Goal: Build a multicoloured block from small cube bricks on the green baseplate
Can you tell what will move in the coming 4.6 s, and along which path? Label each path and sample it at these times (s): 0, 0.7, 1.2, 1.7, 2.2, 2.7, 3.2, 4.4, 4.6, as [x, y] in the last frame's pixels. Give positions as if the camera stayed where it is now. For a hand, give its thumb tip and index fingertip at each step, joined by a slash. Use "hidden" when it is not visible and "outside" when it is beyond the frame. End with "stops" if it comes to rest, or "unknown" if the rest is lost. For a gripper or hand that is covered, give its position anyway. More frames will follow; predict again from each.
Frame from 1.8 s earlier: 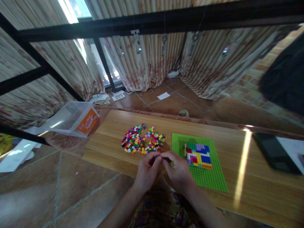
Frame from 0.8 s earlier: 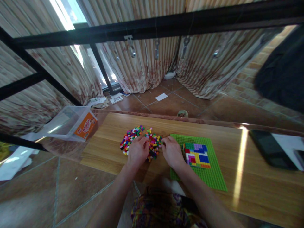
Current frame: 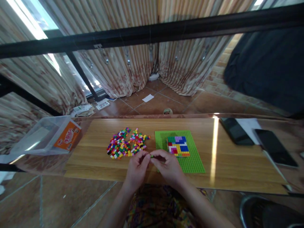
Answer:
lime green brick: [152, 156] [184, 153] hidden hidden hidden hidden hidden [150, 144] [150, 144]
left hand: [150, 155]/[151, 160] [148, 148]/[149, 150] [139, 142]/[139, 140] [132, 146]/[135, 143] [125, 163]/[127, 157] [134, 161]/[135, 156] [133, 162]/[135, 156] [110, 152]/[110, 154] [110, 153]/[110, 154]
right hand: [151, 159]/[149, 158] [186, 155]/[182, 152] [189, 143]/[185, 137] [171, 154]/[166, 150] [152, 147]/[148, 147] [149, 146]/[146, 148] [145, 148]/[144, 150] [187, 143]/[183, 143] [182, 142]/[178, 143]

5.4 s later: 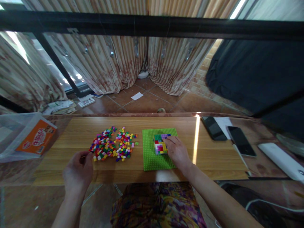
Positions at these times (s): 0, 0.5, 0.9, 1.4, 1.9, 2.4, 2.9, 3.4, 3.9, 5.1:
black brick: [166, 144] [164, 146] [163, 149] [165, 145] [164, 142] stops
left hand: [91, 154]/[91, 155] [151, 152]/[152, 148] [160, 153]/[165, 144] [162, 148]/[166, 142] [158, 146]/[161, 143] [160, 149]/[164, 142] [158, 151]/[163, 143] [140, 162]/[143, 153] [113, 170]/[113, 163] [121, 158]/[125, 159]
right hand: [168, 143]/[161, 140] [167, 151]/[163, 147] [165, 152]/[162, 148] [168, 148]/[164, 147] [167, 142]/[164, 142] [167, 143]/[163, 143] [168, 145]/[163, 142] [172, 148]/[164, 143] [164, 151]/[160, 145] [125, 159]/[123, 159]

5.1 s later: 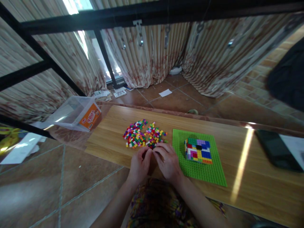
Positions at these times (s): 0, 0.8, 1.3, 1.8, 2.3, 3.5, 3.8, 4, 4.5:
left hand: [151, 150]/[153, 152] [146, 152]/[148, 153] [138, 149]/[140, 145] [134, 143]/[134, 140] [145, 146]/[145, 143] [143, 153]/[146, 151] stops
right hand: [155, 152]/[152, 152] [156, 149]/[152, 149] [155, 139]/[153, 140] [181, 159]/[175, 156] [215, 156]/[211, 153] [159, 150]/[155, 151] [160, 140]/[157, 141] [158, 139]/[156, 141] [157, 141]/[155, 142]

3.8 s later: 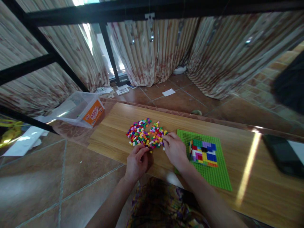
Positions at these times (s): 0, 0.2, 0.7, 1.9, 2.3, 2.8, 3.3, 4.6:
right hand: [164, 140]/[161, 141] [162, 139]/[160, 141] [160, 141]/[158, 142] [214, 150]/[208, 147] [214, 147]/[217, 145] [209, 145]/[213, 140] [221, 143]/[224, 138] [160, 140]/[157, 141]

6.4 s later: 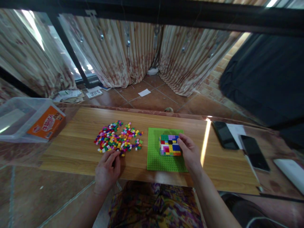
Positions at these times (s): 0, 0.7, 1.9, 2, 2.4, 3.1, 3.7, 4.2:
small yellow brick: hidden hidden [137, 133] [136, 133] [135, 136] [180, 143] [178, 142] [178, 142]
right hand: [178, 139]/[178, 135] [175, 139]/[176, 135] [138, 133]/[136, 133] [138, 134]/[135, 134] [136, 138]/[134, 138] [181, 143]/[179, 143] [177, 141]/[179, 140] [176, 141]/[179, 139]

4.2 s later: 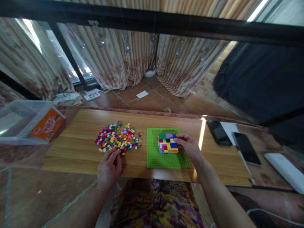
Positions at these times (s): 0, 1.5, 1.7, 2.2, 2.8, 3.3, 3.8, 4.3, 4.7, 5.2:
small yellow brick: hidden hidden [131, 141] [134, 145] [137, 159] [174, 144] [172, 142] [172, 142] [172, 142] hidden
left hand: [120, 155]/[122, 152] [119, 156]/[122, 152] [117, 156]/[118, 149] [132, 145]/[133, 148] [137, 155]/[137, 154] [137, 159]/[139, 158] stops
right hand: [174, 139]/[176, 138] [134, 142]/[131, 144] [133, 142]/[128, 143] [134, 146]/[132, 139] [137, 160]/[135, 164] [176, 143]/[174, 143] [174, 142]/[172, 141] [174, 142]/[172, 143] [175, 142]/[172, 143] [173, 145]/[170, 143]

